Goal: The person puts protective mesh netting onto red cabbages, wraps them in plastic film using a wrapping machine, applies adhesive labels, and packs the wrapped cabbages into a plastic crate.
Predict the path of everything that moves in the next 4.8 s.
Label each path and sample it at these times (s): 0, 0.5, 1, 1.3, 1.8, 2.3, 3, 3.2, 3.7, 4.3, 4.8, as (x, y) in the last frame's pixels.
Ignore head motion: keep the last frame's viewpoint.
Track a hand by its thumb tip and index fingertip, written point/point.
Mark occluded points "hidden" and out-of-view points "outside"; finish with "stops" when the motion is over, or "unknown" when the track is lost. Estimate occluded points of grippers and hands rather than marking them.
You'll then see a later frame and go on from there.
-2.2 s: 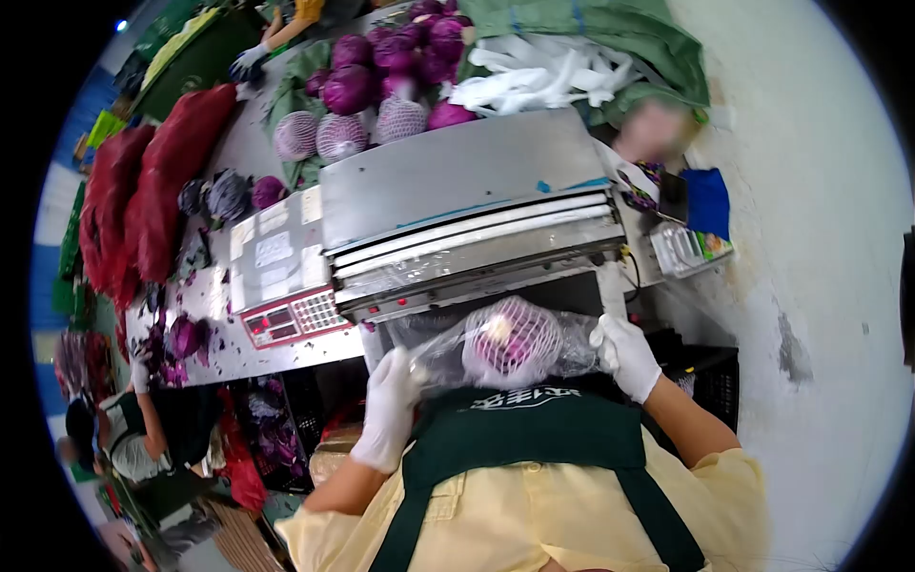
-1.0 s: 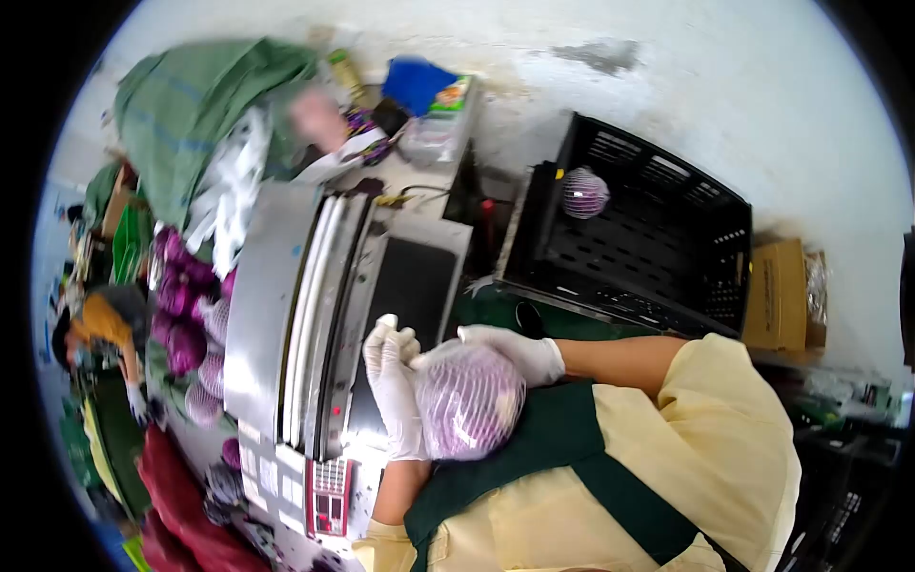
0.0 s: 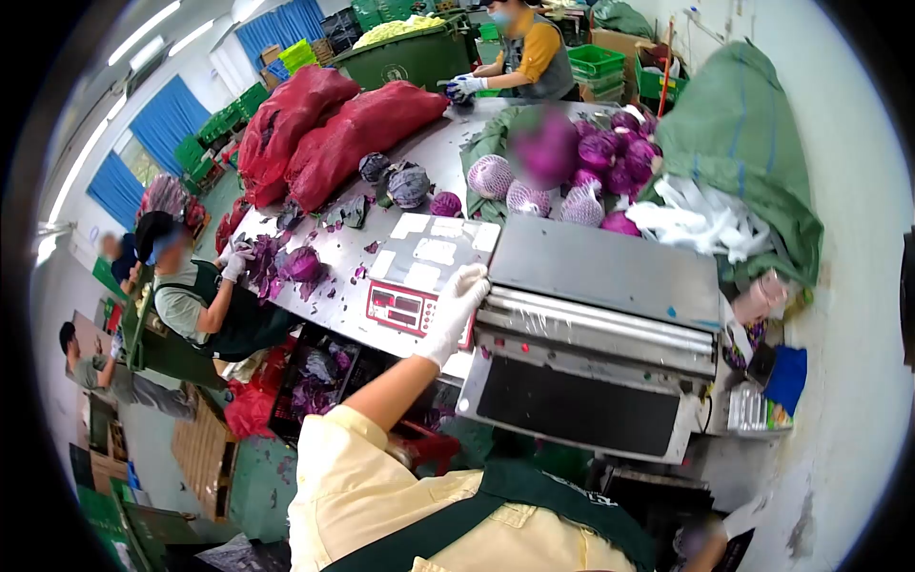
red cabbage in white mesh: (490, 176) (487, 174) (493, 185) (491, 136) (616, 236) (635, 276) (632, 252) (632, 252) (632, 252) (650, 272) (637, 354)
left hand: (487, 281)/(484, 272) (479, 153)/(464, 145) (471, 161)/(472, 170) (418, 132)/(450, 133) (566, 192)/(576, 199) (611, 228)/(620, 237) (576, 191)/(582, 200) (549, 230)/(555, 212) (558, 296)/(571, 292) (631, 290)/(632, 229) (625, 388)/(637, 401)
right hand: (758, 498)/(766, 496) (535, 169)/(532, 175) (489, 163)/(482, 177) (508, 141)/(508, 132) (641, 201)/(611, 201) (652, 235)/(628, 233) (687, 227)/(675, 232) (703, 267)/(701, 251) (682, 324)/(680, 316) (658, 272)/(657, 245) (664, 397)/(663, 388)

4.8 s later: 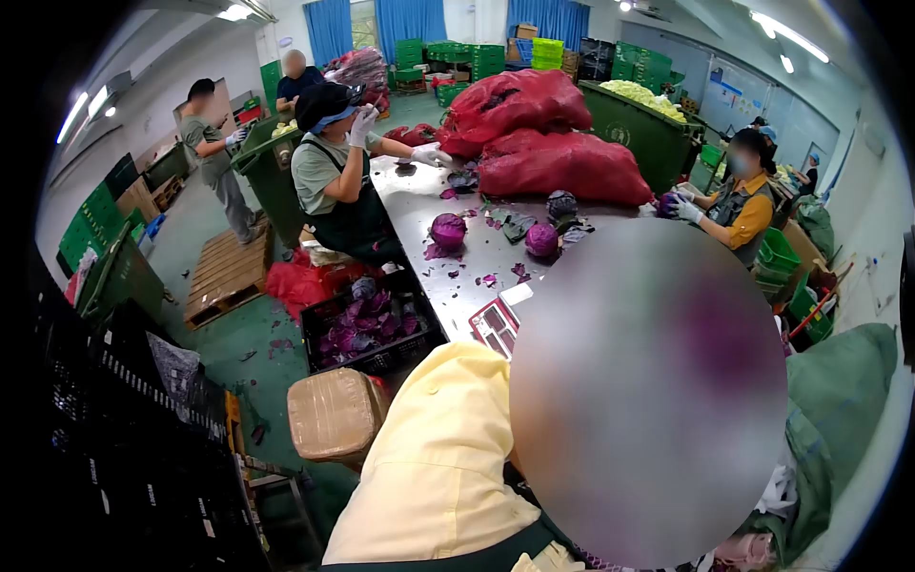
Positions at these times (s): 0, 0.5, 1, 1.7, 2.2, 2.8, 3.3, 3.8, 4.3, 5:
red cabbage in white mesh: (654, 502) (584, 548) outside (539, 531) outside outside hidden hidden hidden hidden
red cabbage in white mesh: (699, 368) (699, 368) (699, 368) (699, 368) (699, 368) (699, 368) (702, 362) (704, 355) (723, 403) (714, 425)
left hand: (642, 520)/(632, 535) (555, 497)/(544, 512) (519, 557)/(513, 560) (582, 482)/(580, 523) outside (642, 559)/(633, 566) (706, 318)/(706, 326) (708, 325)/(706, 342) (739, 374)/(739, 386) (705, 396)/(713, 387)
right hand: (647, 546)/(649, 540) outside outside (605, 554)/(606, 534) outside outside (749, 383)/(741, 381) (713, 327)/(718, 345) (754, 398)/(743, 388) (739, 456)/(746, 446)

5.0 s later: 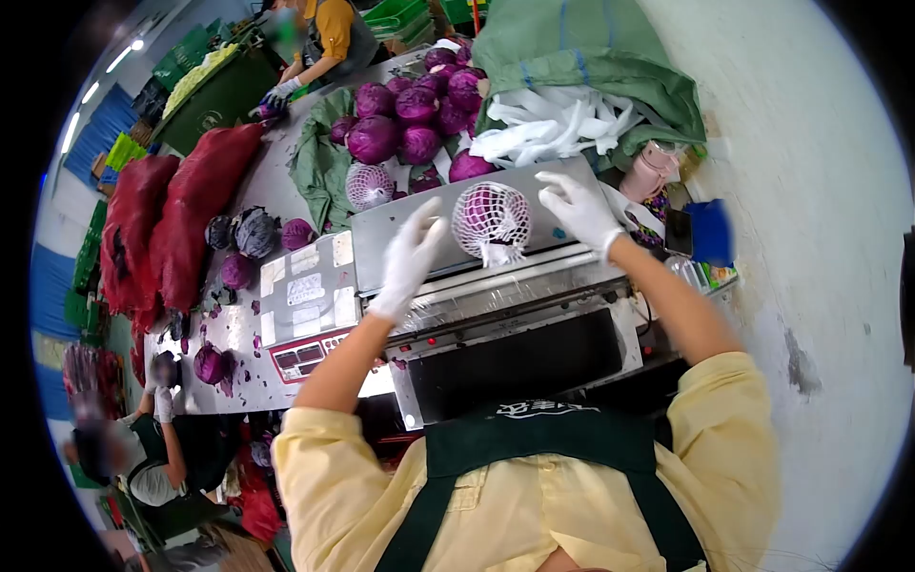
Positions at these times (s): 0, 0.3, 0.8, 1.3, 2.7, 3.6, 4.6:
red cabbage in white mesh: (492, 220) (492, 220) (492, 220) (515, 327) (548, 425) (717, 448) hidden
left hand: (440, 227)/(438, 207) (408, 310)/(430, 283) (408, 244)/(390, 190) (481, 284)/(512, 316) (531, 407)/(531, 402) (699, 376)/(698, 368) (310, 255)/(316, 247)
right hand: (545, 199)/(539, 182) (604, 258)/(574, 249) (557, 159)/(550, 151) (545, 339)/(519, 315) (553, 409)/(550, 405) (729, 455)/(739, 439) (571, 218)/(552, 202)

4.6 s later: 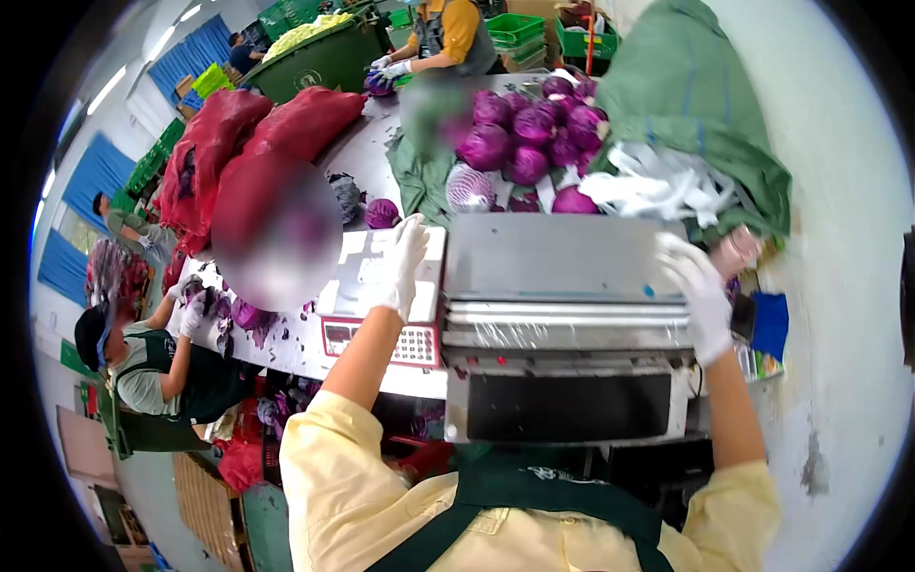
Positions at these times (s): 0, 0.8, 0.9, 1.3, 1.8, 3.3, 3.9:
red cabbage in white mesh: (470, 189) (450, 164) (456, 148) (584, 243) (601, 244) (600, 399) (586, 454)
left hand: (417, 225)/(422, 220) (419, 152)/(448, 165) (415, 140)/(451, 148) (550, 201)/(552, 220) (486, 293)/(522, 271) (545, 425)/(538, 399) (552, 446)/(556, 449)
right hand: (684, 266)/(671, 248) (448, 151)/(460, 139) (473, 125)/(478, 116) (595, 196)/(578, 199) (693, 303)/(670, 280) (642, 419)/(629, 411) (616, 455)/(612, 448)

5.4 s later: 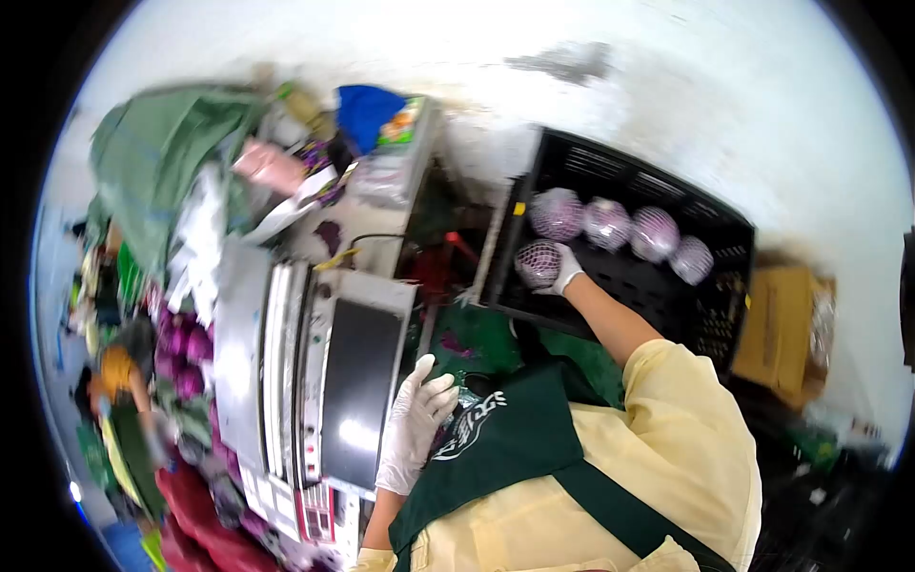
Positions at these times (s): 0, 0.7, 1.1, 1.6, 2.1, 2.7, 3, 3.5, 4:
red cabbage in white mesh: (538, 263) (437, 400) hidden hidden hidden hidden hidden hidden hidden
left hand: (404, 381)/(427, 363) (309, 537)/(321, 507) (309, 547)/(317, 527) (345, 562)/(349, 542) outside/(369, 568) outside outside outside outside
right hand: (557, 241)/(538, 251) (273, 290)/(249, 259) (209, 284)/(191, 279) (220, 296)/(215, 289) (215, 380)/(205, 371) (165, 409)/(152, 401) (154, 414)/(144, 400) outside outside

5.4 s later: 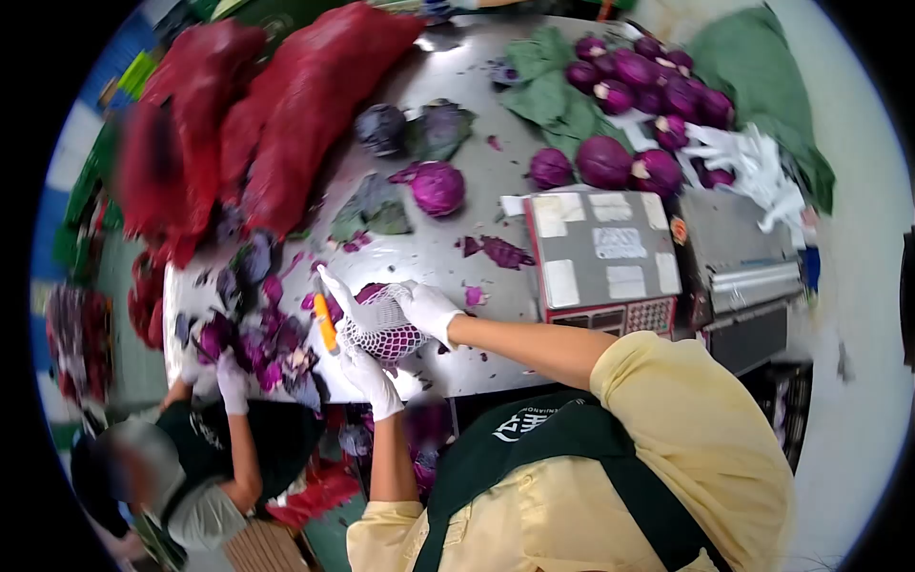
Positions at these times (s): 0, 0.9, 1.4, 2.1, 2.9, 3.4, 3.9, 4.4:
large trimmed red cabbage: (383, 317) (641, 241) (641, 241) (688, 357) (668, 420) (671, 363) (594, 397) (631, 342)
white foam mesh sleeve: (377, 325) (683, 294) (639, 215) (692, 358) (664, 421) (668, 366) (592, 407) (633, 345)
left hand: (340, 332)/(348, 325) (641, 287)/(642, 281) (597, 186)/(587, 195) (698, 311)/(695, 299) (624, 380)/(654, 393) (561, 423)/(563, 378) (541, 398)/(567, 352) (575, 317)/(623, 299)
right hand: (396, 289)/(398, 290) (705, 286)/(694, 288) (673, 198)/(665, 202) (732, 318)/(720, 341) (682, 387)/(647, 390) (689, 343)/(644, 336) (662, 372)/(625, 329) (749, 331)/(720, 309)

